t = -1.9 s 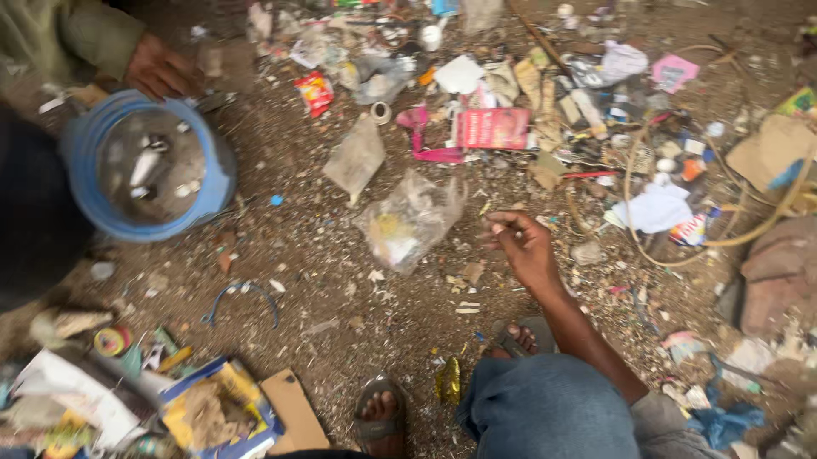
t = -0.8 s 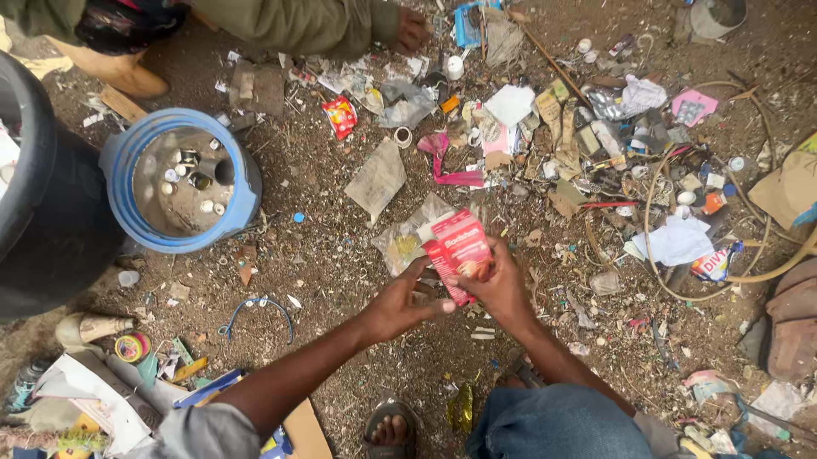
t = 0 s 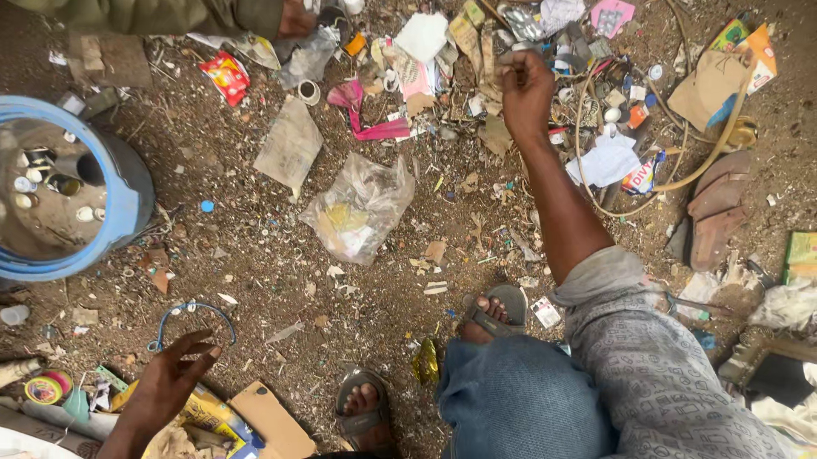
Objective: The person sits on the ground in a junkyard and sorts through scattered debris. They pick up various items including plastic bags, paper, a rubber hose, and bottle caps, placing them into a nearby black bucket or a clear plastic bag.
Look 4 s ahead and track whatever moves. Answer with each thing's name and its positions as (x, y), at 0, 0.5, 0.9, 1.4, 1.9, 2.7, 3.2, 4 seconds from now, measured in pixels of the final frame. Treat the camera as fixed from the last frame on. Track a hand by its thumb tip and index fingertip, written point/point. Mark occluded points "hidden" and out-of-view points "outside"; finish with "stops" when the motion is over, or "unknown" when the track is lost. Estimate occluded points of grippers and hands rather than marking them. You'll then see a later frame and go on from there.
ornate picture frame with black panel: hidden hidden hidden (536, 126) (496, 86) (472, 244) (509, 226) outside
left hand: (215, 350)/(209, 332) (218, 331)/(209, 314) (217, 329)/(207, 311) (221, 331)/(210, 313) (282, 264)/(276, 224) (444, 256)/(439, 259) (399, 233)/(398, 198) (396, 195)/(394, 140)
right hand: (499, 61)/(490, 52) (466, 141)/(462, 115) (448, 154)/(467, 104) (465, 150)/(444, 118) (543, 86)/(531, 17) (477, 330)/(477, 321) (549, 254)/(585, 193) (727, 445)/(727, 458)

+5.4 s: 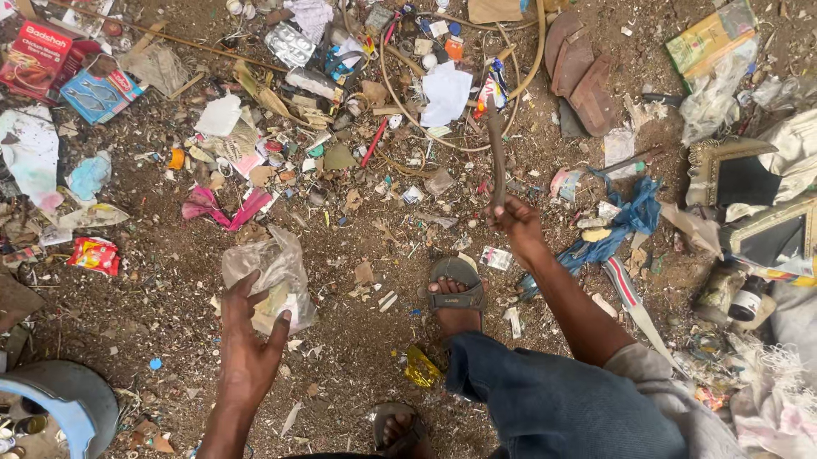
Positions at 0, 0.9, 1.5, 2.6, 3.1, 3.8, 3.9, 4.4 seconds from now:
short brown pipe piece: (497, 156) (347, 317) (322, 301) (111, 419) (155, 391) (149, 395) (141, 405) (130, 415)
thin beige hose: (411, 121) (411, 121) (420, 206) (183, 296) (202, 289) (196, 294) (190, 297) (171, 288)
thick yellow rubber hose: (537, 57) (537, 57) (537, 57) (537, 57) (418, 127) (422, 142) (420, 140) (638, 133)
left hand: (285, 315)/(252, 273) (357, 316)/(365, 309) (332, 291)/(343, 287) (193, 421)/(214, 372) (212, 385)/(230, 344) (210, 394)/(227, 353) (203, 401)/(220, 358) (205, 402)/(211, 356)
right hand: (493, 206)/(486, 201) (450, 179)/(438, 174) (450, 251)/(444, 251) (443, 164)/(447, 128) (429, 192)/(437, 146) (455, 198)/(466, 193) (473, 183)/(477, 181) (667, 98)/(669, 85)

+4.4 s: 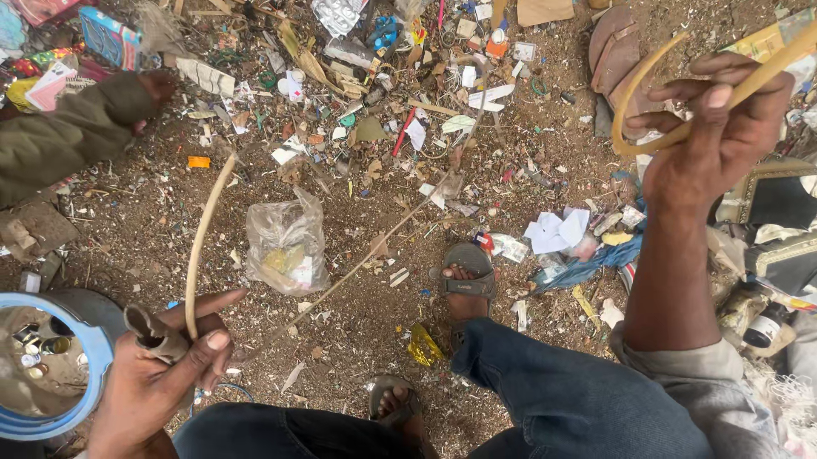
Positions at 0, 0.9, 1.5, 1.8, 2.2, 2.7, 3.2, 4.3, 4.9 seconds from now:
short brown pipe piece: (156, 337) (144, 309) (261, 325) (368, 363) (428, 336) (343, 197) (342, 233) outside hidden
thin beige hose: (202, 229) (157, 223) (344, 341) (386, 390) (404, 295) (354, 247) (306, 143) outside outside
thick yellow rubber hose: (677, 131) (248, 208) (266, 201) (401, 332) (412, 340) (322, 249) (265, 147) outside outside
left hand: (222, 339)/(231, 298) (191, 333)/(233, 324) (274, 343)/(279, 323) (384, 379)/(376, 343) (409, 445)/(380, 315) (380, 346)/(349, 158) (321, 199)/(311, 133) outside outside
right hand: (712, 94)/(716, 82) (382, 301)/(375, 287) (449, 257)/(444, 230) (458, 276)/(378, 265) (443, 285)/(403, 259) (308, 220)/(277, 211) (303, 199)/(262, 91) (412, 214)/(402, 196) unknown

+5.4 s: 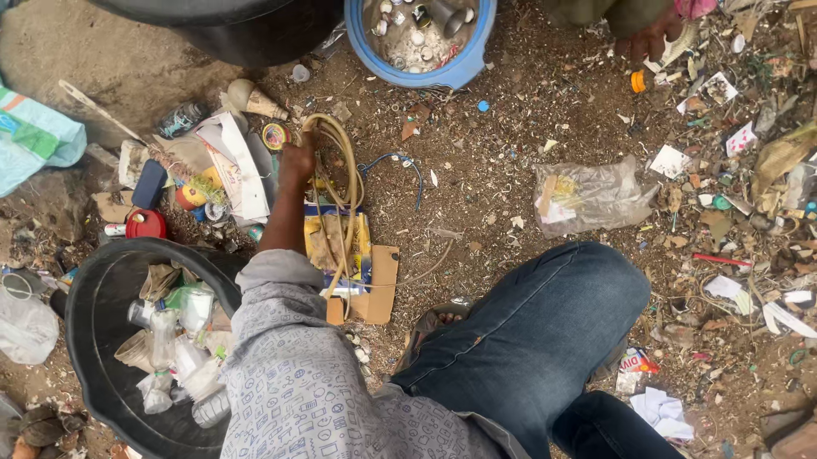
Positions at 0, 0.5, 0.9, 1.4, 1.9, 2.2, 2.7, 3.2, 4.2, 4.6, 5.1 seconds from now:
thick yellow rubber hose: (342, 159) (379, 164) (489, 203) stops
red pen: (721, 260) (721, 260) (721, 260) (695, 272) (676, 219) outside hidden hidden hidden hidden hidden
white plastic strip: (788, 320) (788, 320) (788, 320) (788, 320) (788, 320) (788, 320) (788, 320) (788, 320) (762, 327) (746, 364) (764, 381)
left hand: (328, 134)/(280, 135) (307, 153)/(289, 139) (394, 268)/(387, 262) (446, 344)/(437, 325) (640, 238)/(647, 199) outside (559, 160)/(556, 146) (546, 268)/(547, 256) (544, 273)/(547, 259) stops

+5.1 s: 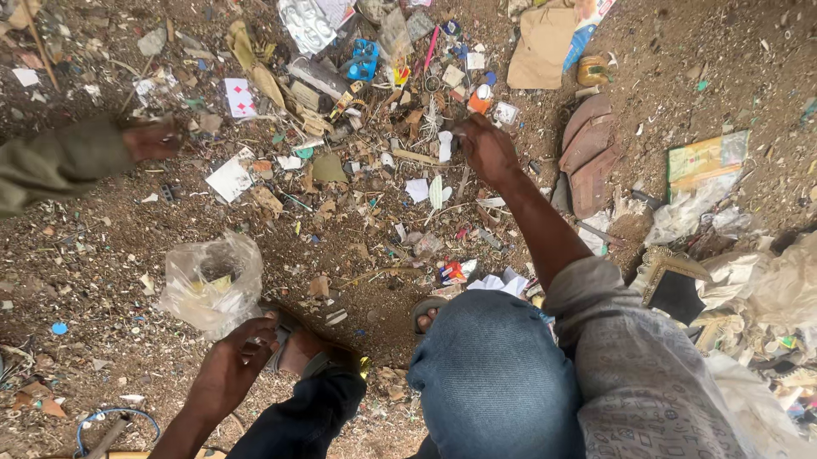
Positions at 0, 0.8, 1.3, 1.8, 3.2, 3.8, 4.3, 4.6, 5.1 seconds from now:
small silvery white cap: (484, 92) (498, 63) (449, 91) (284, 312) hidden hidden hidden (278, 356) (289, 342)
dark blue bottle cap: (490, 78) (490, 78) (490, 78) (490, 78) hidden (469, 59) (503, 129) (486, 149) (455, 188)
white bottle cap: hidden (445, 134) (445, 134) (445, 134) (445, 134) (445, 134) (445, 134) (448, 134) (423, 169)
left hand: (271, 350)/(271, 323) (269, 366)/(268, 344) (267, 333)/(278, 317) (284, 272)/(300, 293) (272, 335)/(275, 358) (277, 334)/(281, 356) (278, 329)/(283, 349) (286, 321)/(289, 341) (296, 309)/(312, 319)
right hand: (469, 135)/(456, 126) (497, 33)/(489, 35) (450, 60)/(432, 67) (342, 192)/(336, 187) (457, 37)/(463, 27) (465, 62)/(469, 41) (513, 93)/(502, 109) (447, 135)/(449, 122) (437, 167)/(426, 159)

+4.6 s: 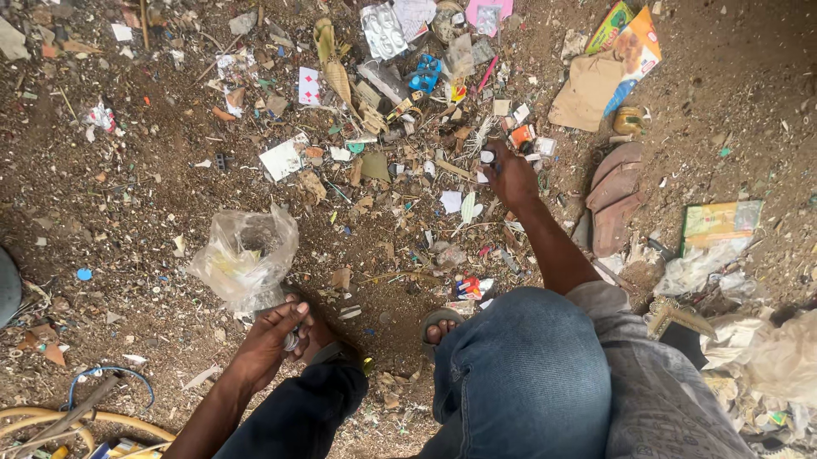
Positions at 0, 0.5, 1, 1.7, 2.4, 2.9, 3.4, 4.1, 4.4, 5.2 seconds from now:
small silvery white cap: (291, 340) (305, 329) (300, 283) (268, 413) hidden hidden hidden hidden hidden hidden
dark blue bottle cap: (525, 175) (493, 205) (418, 230) (313, 265) (186, 346) (179, 380) hidden hidden hidden hidden
white bottle cap: (488, 157) (469, 181) (303, 263) hidden hidden hidden hidden hidden hidden hidden
green bottle cap: hidden hidden hidden (349, 137) (349, 137) (349, 137) (349, 137) (349, 137) (349, 137) (374, 164)
left hand: (306, 306)/(305, 327) (319, 296)/(331, 309) (275, 252)/(326, 241) (239, 405)/(247, 402) (231, 427)/(215, 426) (179, 317)/(198, 300) outside (266, 323)/(277, 315) (282, 323)/(293, 318) (316, 270)/(317, 257)
right hand: (484, 159)/(488, 147) (479, 183)/(470, 174) (326, 250)/(317, 248) (319, 236)/(312, 241) (204, 273)/(203, 298) (203, 328)/(192, 330) (417, 109)/(401, 101) (384, 137)/(379, 138) (380, 147)/(368, 138) (380, 163)/(358, 169)

